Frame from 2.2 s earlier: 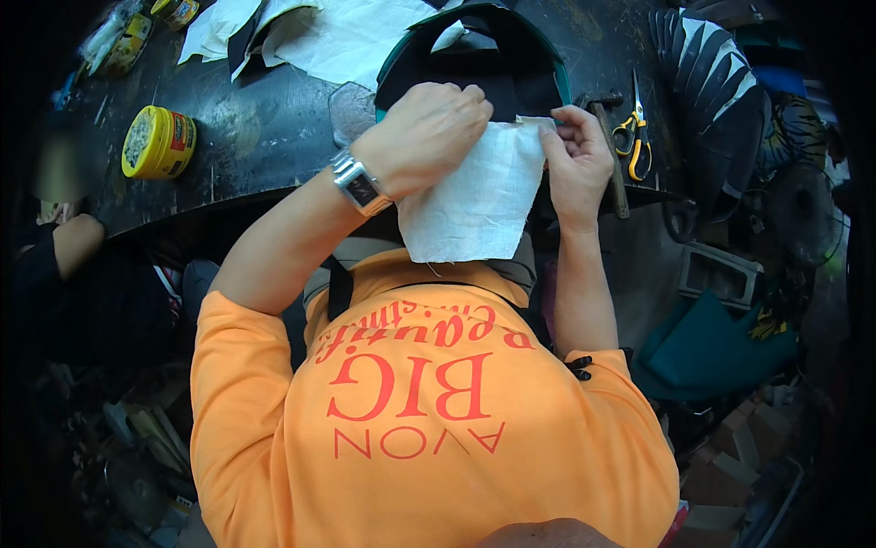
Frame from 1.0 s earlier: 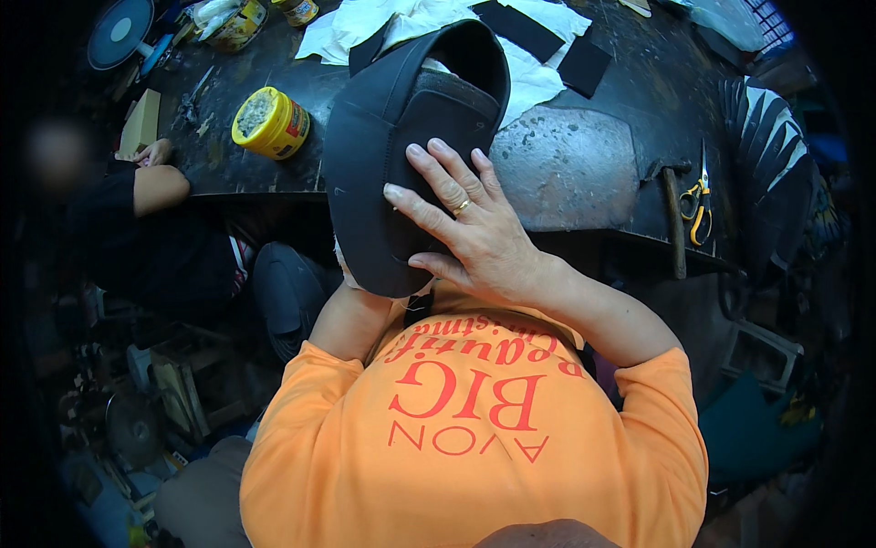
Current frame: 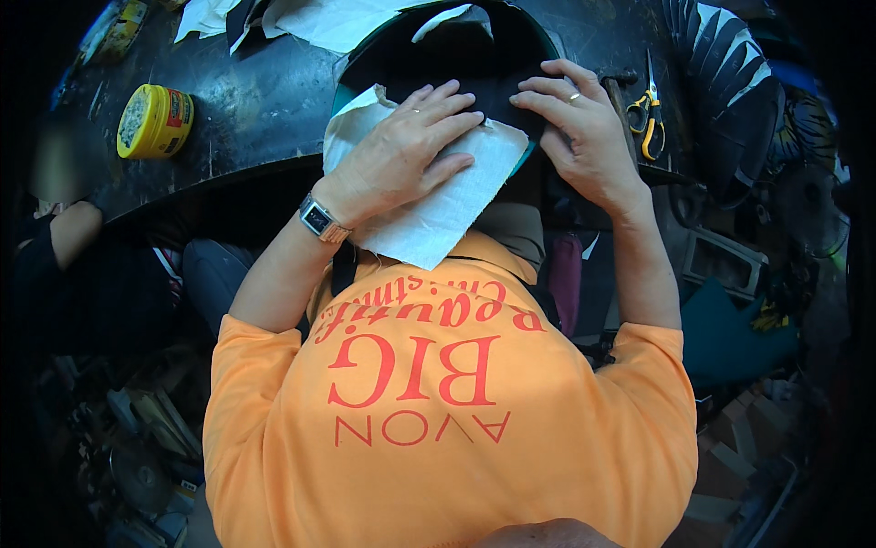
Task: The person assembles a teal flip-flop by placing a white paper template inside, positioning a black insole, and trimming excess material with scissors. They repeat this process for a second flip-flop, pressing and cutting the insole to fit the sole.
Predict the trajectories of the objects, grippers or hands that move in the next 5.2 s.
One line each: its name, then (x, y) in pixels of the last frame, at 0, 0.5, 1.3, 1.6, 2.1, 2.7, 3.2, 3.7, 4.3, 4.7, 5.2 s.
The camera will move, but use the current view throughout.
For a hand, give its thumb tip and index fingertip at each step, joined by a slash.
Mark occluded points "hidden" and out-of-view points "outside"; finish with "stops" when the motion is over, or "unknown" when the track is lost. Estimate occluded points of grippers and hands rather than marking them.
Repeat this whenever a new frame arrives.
black and teal shoe upper: (452, 66) (458, 69) (458, 67) (459, 67) (464, 66) stops
white fabric lining piece: (427, 195) (433, 204) (437, 205) (435, 206) (436, 209) (440, 205) (440, 209) (442, 210) (452, 224) (451, 217) (452, 215)
left hand: (463, 160)/(479, 115) (470, 168)/(492, 124) (474, 164)/(491, 111) (474, 164)/(488, 102) (473, 161)/(500, 104) (474, 165)/(505, 112) (479, 164)/(513, 136) (477, 162)/(512, 131) (486, 168)/(524, 116) (488, 163)/(516, 106) (488, 165)/(514, 107)
right hand: (547, 121)/(525, 104) (508, 97)/(513, 78) (533, 133)/(542, 127) (533, 133)/(546, 116) (525, 133)/(524, 123) (536, 136)/(535, 122) (534, 129)/(533, 117) (533, 103)/(536, 94) (545, 144)/(557, 140) (534, 142)/(541, 136) (531, 131)/(549, 106)

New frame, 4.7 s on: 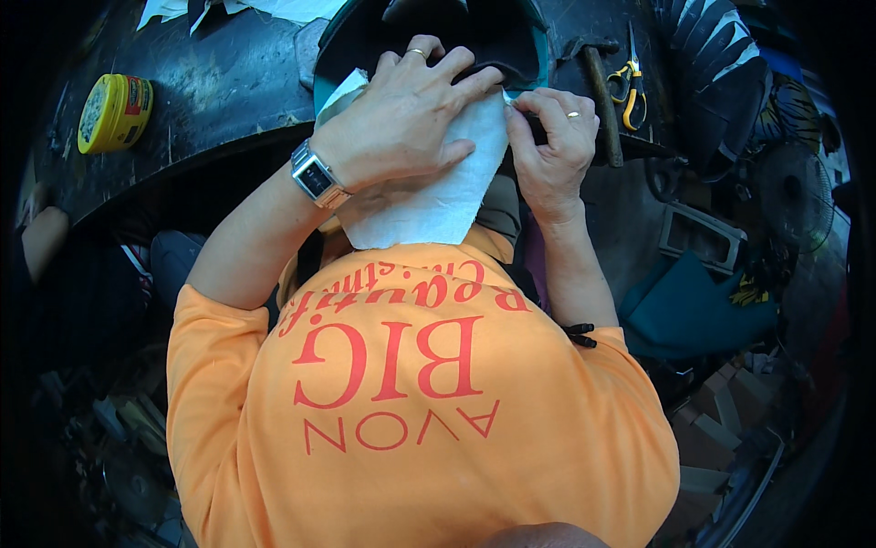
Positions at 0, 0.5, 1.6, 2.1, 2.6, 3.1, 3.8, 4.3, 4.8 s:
black and teal shoe upper: (441, 27) (439, 30) (441, 35) (447, 36) (507, 34) (491, 35) (482, 37) (475, 38) (487, 36)
white fabric lining piece: (422, 189) (422, 187) (422, 186) (422, 183) (541, 137) (541, 136) (539, 134) (529, 123) (530, 131)
left hand: (460, 131)/(490, 71) (460, 133)/(488, 72) (460, 145)/(490, 85) (461, 144)/(498, 91) (406, 90)/(420, 58) (401, 103)/(397, 88) (408, 90)/(410, 73) (412, 100)/(419, 61) (410, 61)/(403, 54)
right hand: (510, 108)/(517, 102) (506, 98)/(526, 71) (517, 110)/(517, 95) (507, 97)/(553, 45) (465, 108)/(475, 41) (437, 129)/(454, 96) (428, 108)/(445, 103) (451, 114)/(447, 100) (402, 160)/(414, 121)

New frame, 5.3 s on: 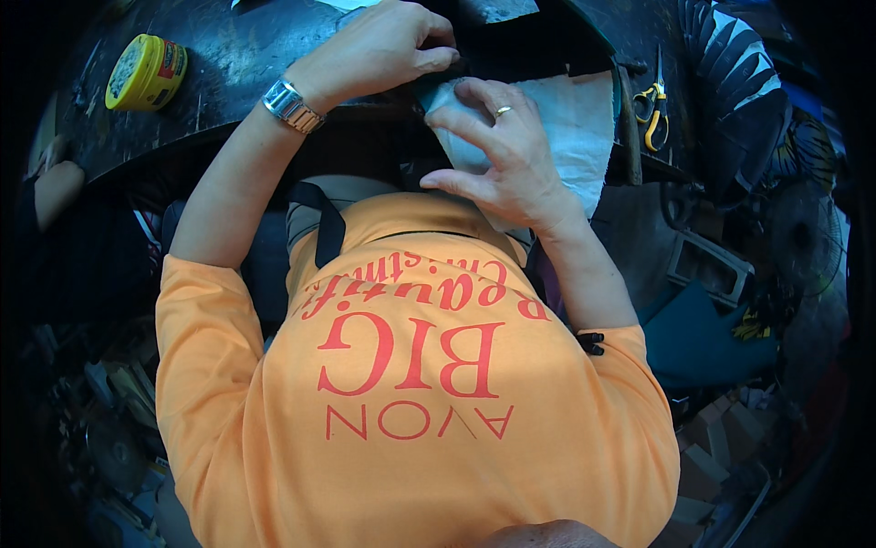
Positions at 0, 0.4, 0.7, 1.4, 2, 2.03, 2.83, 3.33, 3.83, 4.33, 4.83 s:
black and teal shoe upper: (523, 44) (521, 45) (523, 46) (501, 43) (531, 33) (532, 31) (503, 27) (518, 20) (525, 24) (519, 24) (522, 33)
white fabric lining piece: (558, 137) (555, 136) (552, 137) (510, 149) (520, 146) (519, 147) (486, 141) (527, 126) (522, 133) (529, 133) (504, 148)
wooden-handled hammer: (630, 123) (630, 123) (630, 123) (630, 123) (626, 108) (626, 107) (622, 93) (546, 80) (510, 89) (552, 90) (540, 92)
left hand: (452, 56)/(446, 49) (449, 54)/(441, 49) (439, 65)/(439, 43) (437, 145)/(461, 85) (458, 66)/outside (459, 67)/outside outside (433, 4)/outside (431, 13)/outside (431, 15)/outside (494, 7)/outside
right hand: (426, 181)/(430, 125) (428, 172)/(419, 127) (419, 187)/(402, 142) (475, 138)/(493, 84) (596, 83)/(625, 70) (594, 80)/(622, 68) (626, 131)/(637, 100) (574, 114)/(592, 63) (517, 129)/(515, 83) (561, 136)/(577, 89) (541, 130)/(548, 87)

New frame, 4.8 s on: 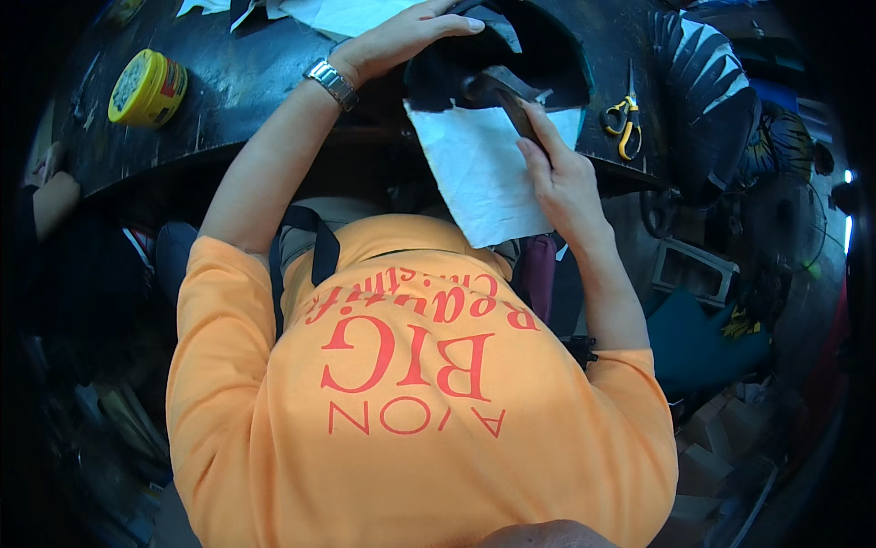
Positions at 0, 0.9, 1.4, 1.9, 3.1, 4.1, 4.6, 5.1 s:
black and teal shoe upper: (500, 58) (454, 57) (461, 68) (464, 61) (488, 73) (472, 95) (468, 106) (698, 140)
white fabric lining piece: (486, 167) (419, 172) (419, 171) (417, 172) (483, 178) (382, 86) (375, 80) (600, 44)
wooden-handled hammer: (517, 112) (528, 131) (533, 118) (563, 134) (546, 92) (584, 88) (592, 110) (592, 110)
left hand: (474, 34)/outside (475, 8)/outside (502, 25)/outside (481, 5)/outside (438, 30)/outside (426, 210)/(458, 210) (403, 184)/(412, 166) (351, 30)/(421, 2)
right hand: (520, 148)/(525, 107) (531, 164)/(544, 122) (532, 146)/(544, 105) (560, 165)/(582, 129) (545, 121)/(558, 86) (567, 122)/(579, 100) (550, 162)/(555, 117) (710, 211)/(721, 197)

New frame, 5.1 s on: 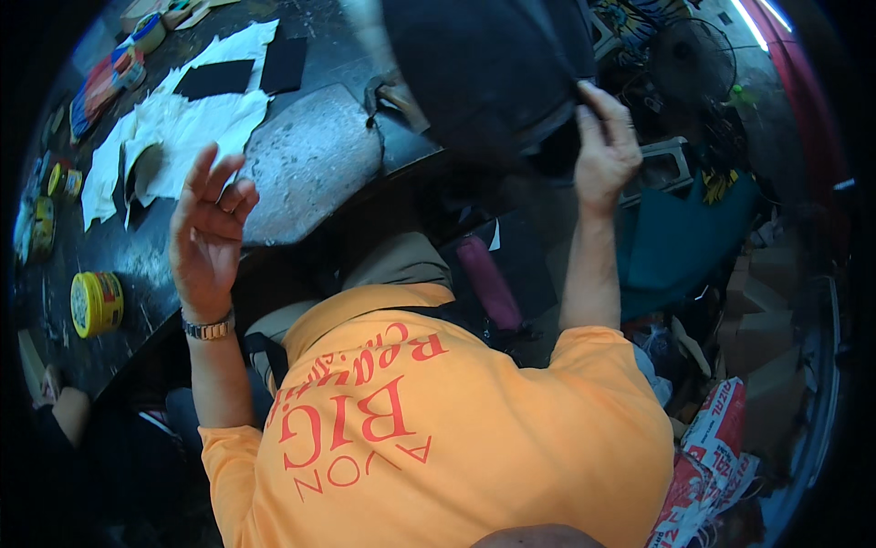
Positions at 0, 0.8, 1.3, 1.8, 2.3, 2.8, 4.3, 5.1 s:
black and teal shoe upper: (486, 68) (556, 56) (544, 34) stops
stack of black shoe uppers: (169, 424) (169, 424) (169, 424) (169, 424) (169, 424) (212, 430) (201, 74) (376, 12)
left hand: (179, 206)/(212, 147) (268, 200)/(264, 187) (271, 199)/(266, 187) (276, 194)/(269, 190) (267, 282)/(258, 275) (260, 444)/(239, 452) (239, 142)/(220, 109) (400, 73)/(402, 41)
right hand: (578, 114)/(577, 93) (565, 98)/(601, 91) (536, 76)/(592, 57) (562, 46)/(604, 49) (282, 162)/(260, 128) (284, 160)/(263, 129) (312, 207)/(299, 179) (316, 204)/(305, 182)

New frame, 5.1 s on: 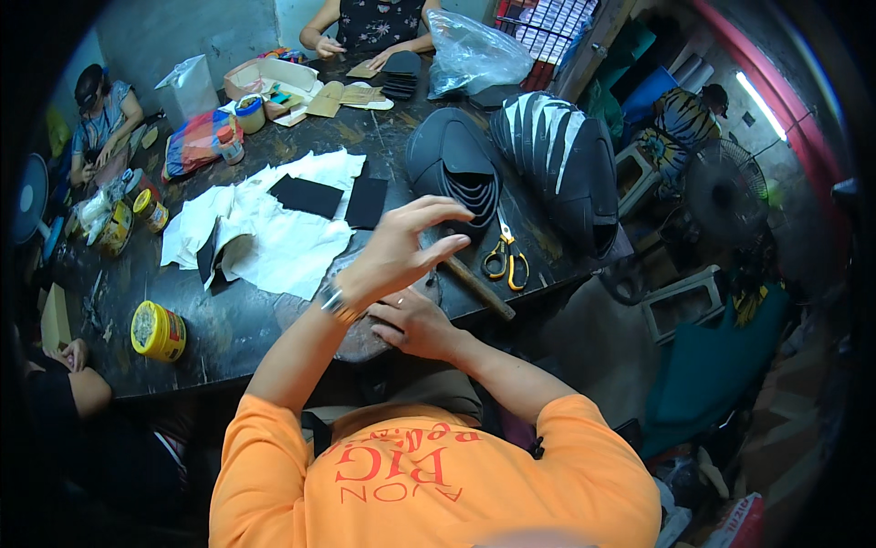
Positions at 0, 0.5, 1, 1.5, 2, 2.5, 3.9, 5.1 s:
black and teal shoe upper: hidden hidden hidden (470, 182) (380, 320) (382, 313) (384, 320) (400, 276)
left hand: (461, 246)/(465, 218) outside (208, 532)/(340, 524) (361, 345)/(351, 304) (328, 319)/(340, 328) (315, 324)/(284, 280) (333, 331)/(324, 318) (356, 316)/(356, 308)
right hand: (378, 332)/(372, 312) (445, 241)/(445, 217) (481, 244)/(482, 220) (529, 178)/(531, 171) (437, 200)/(417, 192) (404, 264)/(402, 222) (350, 309)/(362, 316) (387, 357)/(364, 338)

